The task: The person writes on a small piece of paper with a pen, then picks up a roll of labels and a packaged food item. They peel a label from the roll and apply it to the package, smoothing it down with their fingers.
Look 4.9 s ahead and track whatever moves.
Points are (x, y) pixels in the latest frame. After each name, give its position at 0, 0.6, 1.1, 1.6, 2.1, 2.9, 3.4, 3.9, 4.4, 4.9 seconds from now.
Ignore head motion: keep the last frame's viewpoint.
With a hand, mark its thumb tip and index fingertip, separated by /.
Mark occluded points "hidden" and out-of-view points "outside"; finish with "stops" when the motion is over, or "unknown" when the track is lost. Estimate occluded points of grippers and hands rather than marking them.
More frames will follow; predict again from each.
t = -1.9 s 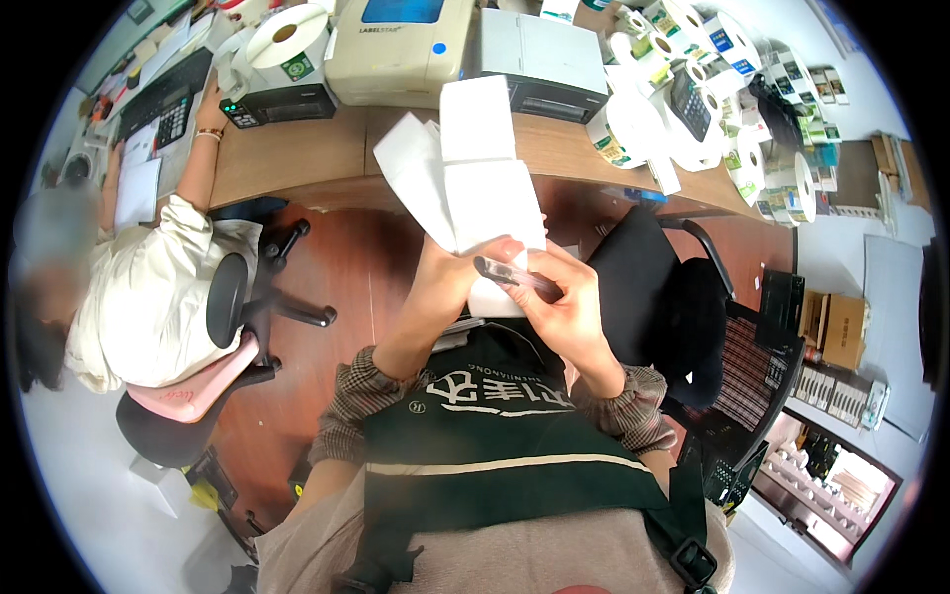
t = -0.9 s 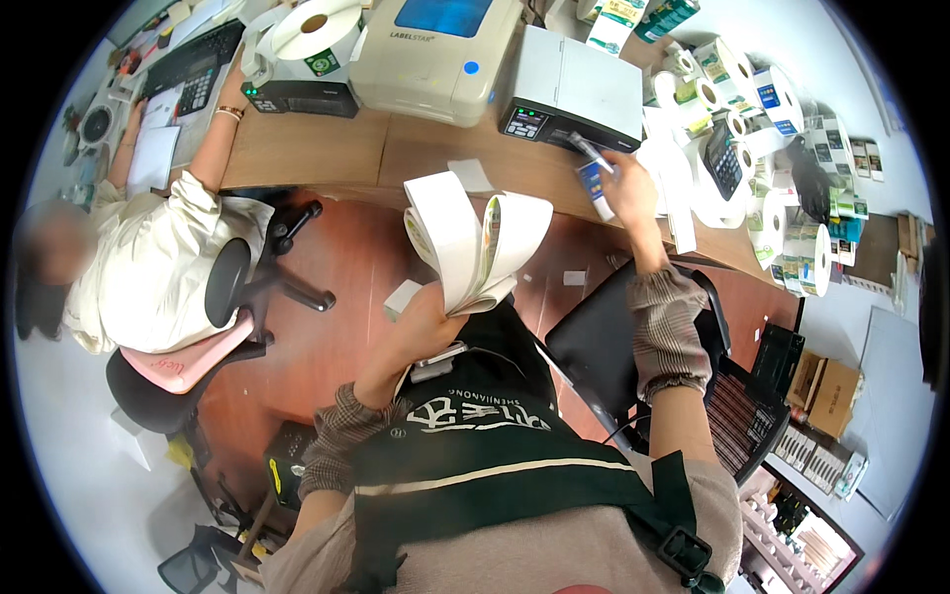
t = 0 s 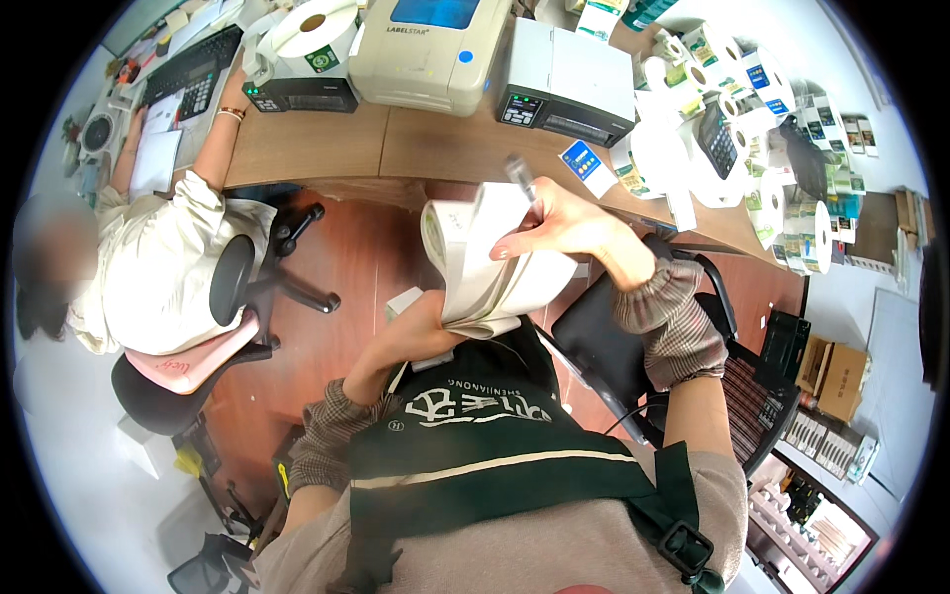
pen: (521, 178) hidden hidden (655, 78) (686, 80) (565, 277) (646, 403) (696, 490) (704, 544) (778, 472)
bundle of long label strips: (482, 264) (506, 258) (391, 219) (371, 376) (416, 333) (522, 290) (594, 387) (665, 441) (692, 487) (697, 436)
folded white label strip: hidden (837, 266) (792, 307) (667, 154) (673, 166) stops
left hand: (477, 331)/(488, 309) (503, 306)/(517, 296) (380, 229)/(387, 210) (329, 388)/(308, 354) (392, 313)/(382, 297) (532, 263)/(541, 253) (613, 335)/(635, 342) (697, 412)/(695, 407) (721, 427)/(719, 421) (676, 401)/(671, 417)
right hand: (501, 259)/(493, 238) (878, 290)/(866, 302) (848, 257)/(841, 241) (652, 98)/(646, 98) (689, 90)/(690, 81) (552, 323)/(544, 291) (609, 416)/(603, 400) (657, 490)/(662, 486) (685, 553)/(677, 539) (767, 462)/(760, 460)

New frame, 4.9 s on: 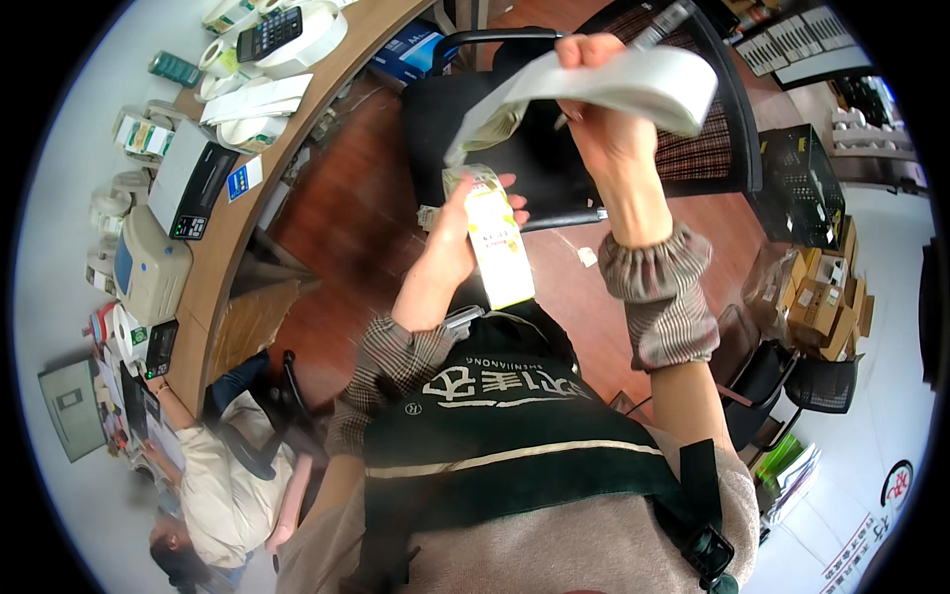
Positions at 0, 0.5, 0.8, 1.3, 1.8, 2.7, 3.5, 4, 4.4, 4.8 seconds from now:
pen: (650, 33) (512, 211) (588, 166) (575, 139) (570, 160) (633, 61) (789, 129) (865, 195) hidden hidden
bundle of long label strips: (502, 171) (477, 197) (478, 195) (536, 189) (528, 157) (518, 136) (679, 91) (328, 26) (454, 19) outside
left hand: (469, 173)/(512, 182) (458, 158)/(521, 172) (509, 182)/(522, 187) (564, 238)/(574, 231) (538, 138)/(553, 118) (527, 159)/(537, 138) (378, 52)/(457, 10) (267, 4)/outside outside outside
right hand: (606, 51)/(593, 64) (508, 219)/(510, 217) (558, 197)/(549, 198) (541, 175)/(538, 169) (529, 212)/(529, 204) (558, 130)/(554, 113) (758, 152)/(751, 140) (794, 168)/(784, 130) outside outside

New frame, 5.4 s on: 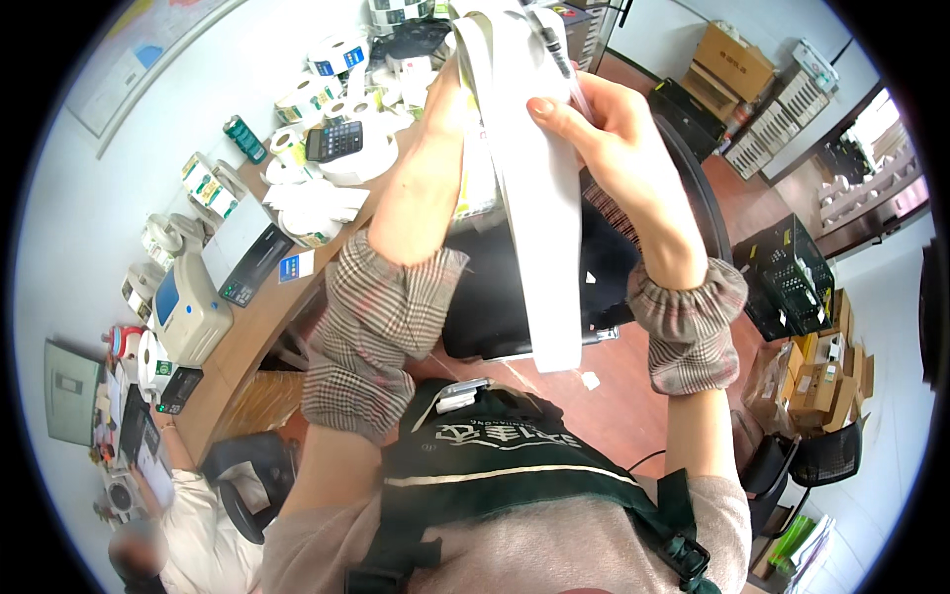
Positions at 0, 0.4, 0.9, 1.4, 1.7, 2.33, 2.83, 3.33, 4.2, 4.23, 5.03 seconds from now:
pen: (557, 52) (558, 100) (543, 117) (548, 135) (530, 148) (506, 242) (520, 285) (536, 278) (337, 300) (334, 318) (260, 269)
bundle of long label strips: (527, 171) (516, 193) (504, 193) (503, 207) (481, 166) (494, 264) (506, 280) (513, 264) (449, 248) stops
left hand: (460, 29)/(512, 32) (487, 77)/(529, 84) (499, 83)/(530, 92) (490, 110)/(527, 117) (498, 131)/(506, 125) (489, 226)/(492, 223) (502, 253)/(502, 255) (463, 277)/(464, 275) (355, 337)/(342, 319) (345, 340)/(334, 326) (238, 314)/(247, 304)
right hand: (535, 105)/(537, 108) (520, 125)/(527, 130) (522, 161)/(510, 171) (516, 170)/(509, 177) (497, 180)/(489, 187) (496, 260)/(500, 270) (515, 293)/(524, 299) (530, 281)/(544, 281) (340, 312)/(339, 312) (343, 322)/(342, 321) (262, 258)/(261, 266)

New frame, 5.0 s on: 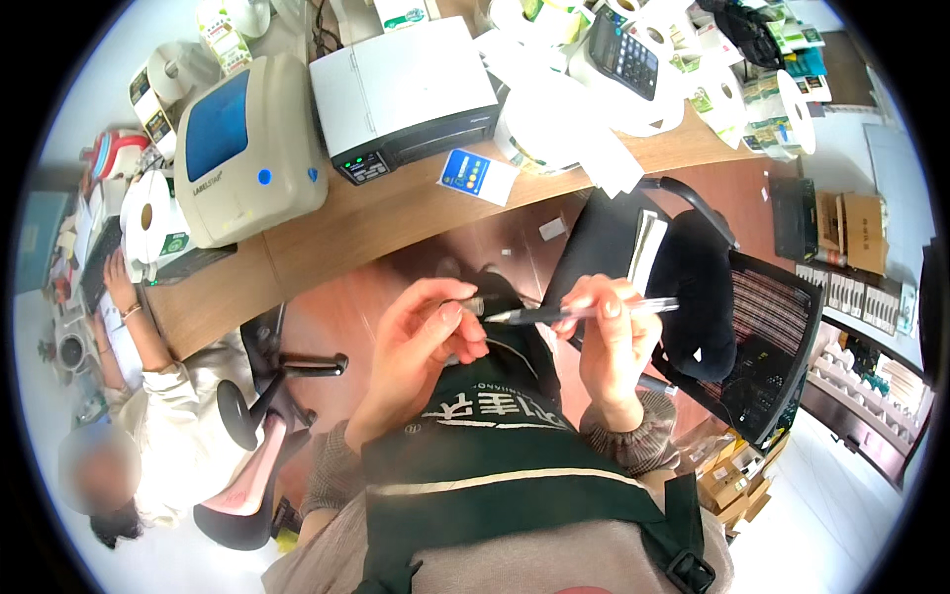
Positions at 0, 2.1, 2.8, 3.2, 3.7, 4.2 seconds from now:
pen: (582, 312) (484, 333) (497, 317) (578, 269) (599, 291) (600, 284)
left hand: (451, 310)/(468, 290) outside (517, 566)/(532, 566) (513, 464)/(527, 429) (489, 336)/(472, 328) (495, 242)/(482, 220)
right hand: (603, 303)/(582, 300) (483, 295)/(481, 320) (497, 280)/(496, 305) (557, 267)/(549, 284) (590, 262)/(610, 273) (620, 280)/(602, 259)

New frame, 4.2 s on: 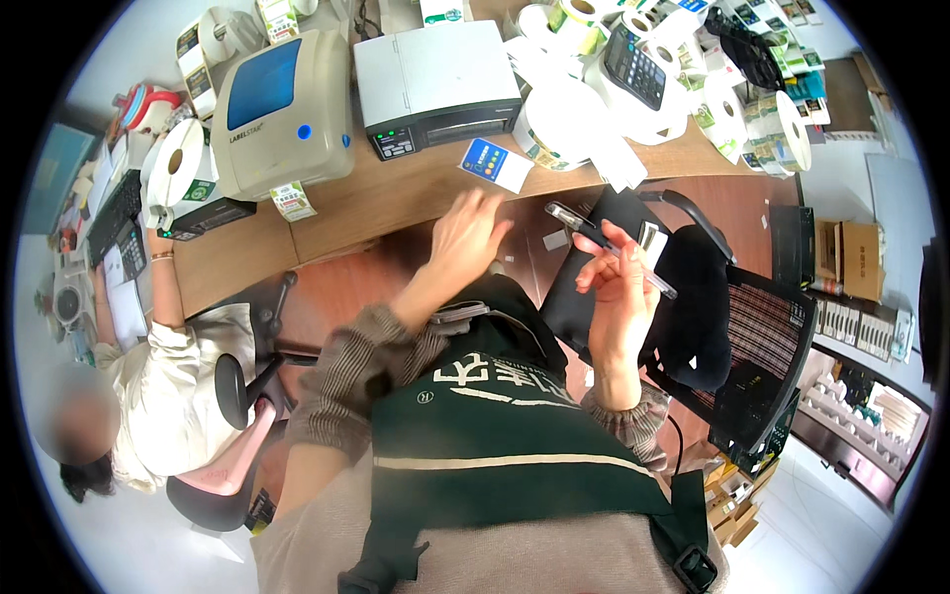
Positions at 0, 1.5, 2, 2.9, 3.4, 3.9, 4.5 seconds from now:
pen: (609, 249) (647, 241) (647, 199) (506, 157) (500, 198) (511, 167) (511, 167)
small blue and white paper note: (496, 165) (549, 221) (559, 220) (471, 179) (478, 168) stops
left hand: (509, 223)/(498, 203) (474, 211)/(489, 206) (492, 248)/(497, 244) (451, 219)/(449, 219) (453, 211)/(450, 214) (454, 208)/(450, 211) (491, 320)/(500, 287)
right hand: (627, 248)/(610, 230) (609, 230)/(611, 233) (609, 188)/(608, 192) (507, 188)/(501, 172) (507, 183)/(501, 158) (500, 205)/(501, 197) (547, 288)/(546, 281)

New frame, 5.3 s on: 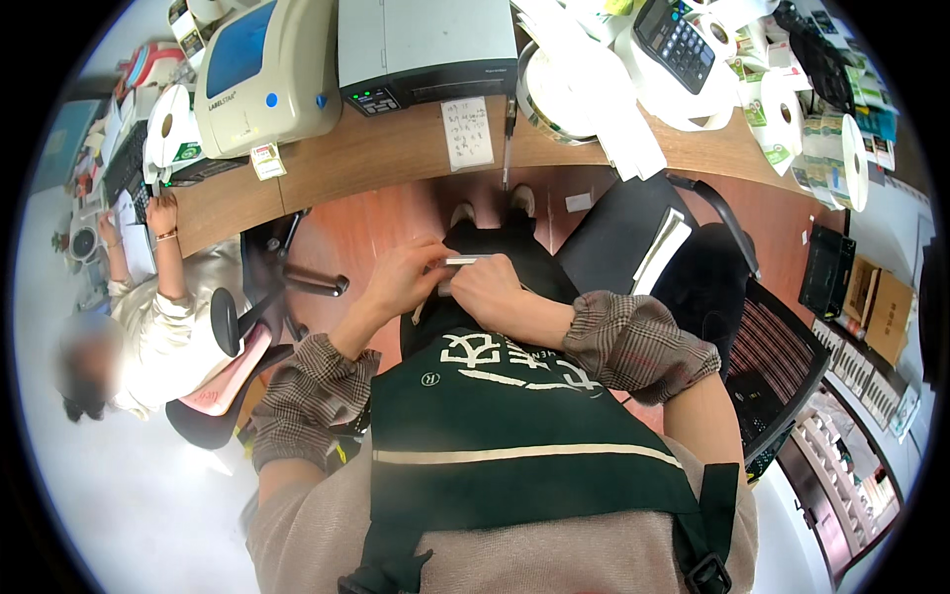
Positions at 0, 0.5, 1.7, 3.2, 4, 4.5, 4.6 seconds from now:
stack of green and white labels: (466, 263) (480, 257) (480, 138) (479, 188) (474, 266) (421, 294) (425, 289)
flattened roll of labels: hidden hidden (529, 223) (494, 260) (461, 257) (440, 260) (440, 260)
left hand: (443, 272)/(453, 256) (443, 277)/(453, 261) (457, 190)/(515, 161) (478, 279)/(519, 204) (442, 293)/(442, 255) (429, 274)/(432, 267) (425, 278)/(428, 269)
right hand: (468, 295)/(471, 296) (521, 255)/(520, 244) (555, 258)/(591, 185) (506, 303)/(520, 231) (507, 264)/(500, 249) (444, 305)/(437, 292) (445, 301)/(450, 291)

